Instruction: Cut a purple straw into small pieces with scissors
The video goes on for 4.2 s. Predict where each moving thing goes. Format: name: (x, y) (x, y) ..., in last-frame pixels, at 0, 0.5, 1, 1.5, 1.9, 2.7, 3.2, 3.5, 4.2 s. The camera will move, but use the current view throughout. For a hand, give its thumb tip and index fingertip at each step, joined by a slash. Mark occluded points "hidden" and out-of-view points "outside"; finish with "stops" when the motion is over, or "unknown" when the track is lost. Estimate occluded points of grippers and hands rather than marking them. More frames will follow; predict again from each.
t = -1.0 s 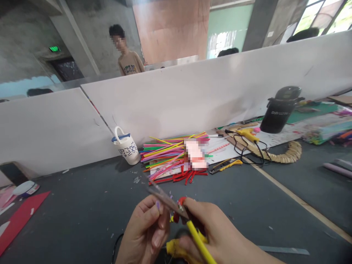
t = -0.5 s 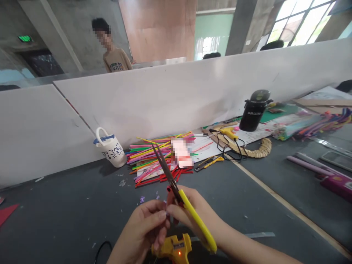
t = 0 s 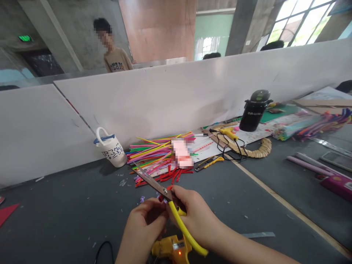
scissors with red and yellow handles: (167, 193) (167, 191) (160, 211) stops
short purple straw piece: (166, 202) (160, 203) (135, 201) (139, 202) (140, 202) (137, 201) (140, 202) stops
left hand: (169, 215)/(169, 210) (163, 205)/(160, 205) (141, 203)/(136, 203) (145, 206)/(141, 205) (145, 205)/(141, 207) (142, 204)/(139, 204) (145, 207)/(141, 206) (145, 206)/(143, 208) (146, 206)/(145, 209)
right hand: (170, 212)/(169, 209) (163, 214)/(172, 208) (149, 248)/(164, 221) (150, 254)/(168, 227) (149, 254)/(169, 227) (152, 250)/(167, 223) (150, 253)/(167, 224) outside/(170, 227) (145, 261)/(167, 226)

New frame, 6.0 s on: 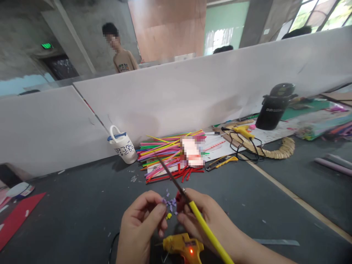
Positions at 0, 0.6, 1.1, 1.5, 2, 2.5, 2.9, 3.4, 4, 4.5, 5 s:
scissors with red and yellow handles: (182, 193) (189, 189) (186, 190) (190, 183) (175, 203) (175, 209) stops
short purple straw piece: (164, 202) (181, 209) (185, 213) (183, 210) (152, 203) (152, 207) stops
left hand: (167, 202)/(164, 206) (182, 211)/(182, 218) (188, 215)/(188, 217) (185, 209)/(184, 209) (156, 208)/(152, 200) (152, 212)/(153, 202) (155, 211)/(155, 209) (155, 210)/(154, 207) (155, 212)/(156, 205) (157, 213)/(158, 213) (154, 218)/(155, 212)
right hand: (180, 218)/(183, 215) (187, 210)/(188, 210) (186, 212)/(186, 211) (183, 208)/(188, 209) (169, 243)/(182, 213) (170, 250)/(183, 221) (168, 246)/(185, 219) (168, 244)/(184, 221) (170, 249)/(183, 221) (171, 244)/(184, 221) (172, 255)/(186, 224)

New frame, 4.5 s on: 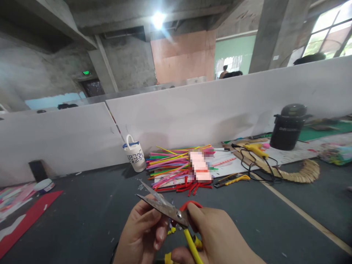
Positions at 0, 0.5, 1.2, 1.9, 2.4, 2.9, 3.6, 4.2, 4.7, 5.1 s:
scissors with red and yellow handles: (179, 215) (179, 213) (179, 216) (177, 212) (178, 215) (178, 217) (179, 213) (195, 189) (193, 188) (193, 192)
short purple straw piece: (161, 203) (160, 204) (158, 207) (157, 205) (157, 207) (157, 208) (156, 210) (184, 214) (187, 220) (187, 223)
left hand: (163, 207)/(164, 210) (160, 211)/(161, 208) (159, 210)/(156, 221) (160, 211)/(156, 218) (156, 212)/(152, 223) (160, 211)/(152, 223) (160, 214)/(155, 220) (184, 214)/(186, 226) (189, 217)/(189, 228) (192, 222)/(193, 223)
right hand: (174, 250)/(188, 230) (174, 259)/(190, 231) outside/(190, 237) (174, 253)/(190, 231) outside/(188, 230) (175, 258)/(190, 233) (174, 239)/(193, 234) (188, 214)/(189, 215) (188, 218)/(191, 219) (187, 219)/(191, 221)

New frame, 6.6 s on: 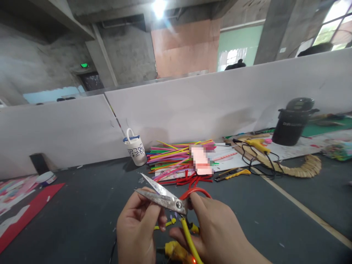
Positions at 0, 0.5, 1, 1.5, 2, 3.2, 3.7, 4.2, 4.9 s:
scissors with red and yellow handles: (179, 205) (179, 205) (182, 197) (180, 203) stops
right hand: (170, 231)/(186, 212) (170, 231)/(189, 218) (174, 218)/(190, 217) (170, 232)/(189, 215) (172, 232)/(190, 216) (171, 232)/(190, 212) (172, 229)/(188, 210) (171, 235)/(189, 214) (172, 238)/(190, 216)

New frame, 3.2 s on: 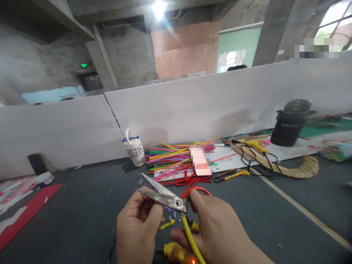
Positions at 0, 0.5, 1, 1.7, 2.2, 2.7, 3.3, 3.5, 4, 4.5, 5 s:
scissors with red and yellow handles: (179, 202) (178, 202) (178, 203) (178, 204) (178, 204) (177, 206) (182, 199) (180, 202) (183, 195) (199, 181) (194, 188)
short purple straw piece: (158, 197) (159, 197) (159, 197) (160, 197) (160, 198) (159, 197) (160, 194) (159, 198) (163, 195) (186, 207) (187, 209)
left hand: (162, 200)/(161, 198) (162, 201)/(162, 195) (163, 202)/(163, 199) (164, 201)/(163, 201) (166, 201)/(165, 200) (167, 200)/(165, 200) (163, 198)/(160, 202) (164, 201)/(164, 201) (168, 197)/(165, 200) (192, 206)/(189, 213) (192, 209)/(188, 210)
right hand: (170, 233)/(189, 212) (171, 231)/(187, 211) (170, 236)/(188, 215) (170, 239)/(189, 217) (170, 240)/(188, 217) (169, 242)/(186, 218) (172, 228)/(189, 216) (170, 238)/(190, 214) (179, 213)/(190, 215) (189, 205)/(188, 206) (191, 207)/(190, 210)

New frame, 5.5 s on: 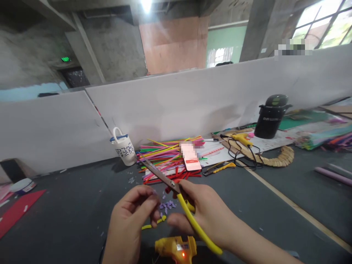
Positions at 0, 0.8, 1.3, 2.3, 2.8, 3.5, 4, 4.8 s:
scissors with red and yellow handles: (173, 186) (168, 201) (168, 202) (170, 198) (168, 205) (168, 199) (167, 201) (167, 203)
short purple straw piece: (155, 193) (146, 195) (145, 192) (147, 187) (144, 195) (145, 188) (146, 196) (146, 199)
left hand: (160, 194)/(157, 195) (148, 196)/(144, 194) (148, 198)/(143, 191) (147, 193)/(146, 197) (149, 198)/(150, 195) (149, 196)/(149, 198) (152, 198)/(150, 201) (154, 200)/(151, 203)
right hand: (165, 222)/(177, 206) (160, 241)/(175, 212) (157, 240)/(176, 213) (160, 232)/(173, 213) (162, 243)/(175, 220) (160, 236)/(175, 214) (157, 239)/(176, 210) (157, 243)/(177, 213)

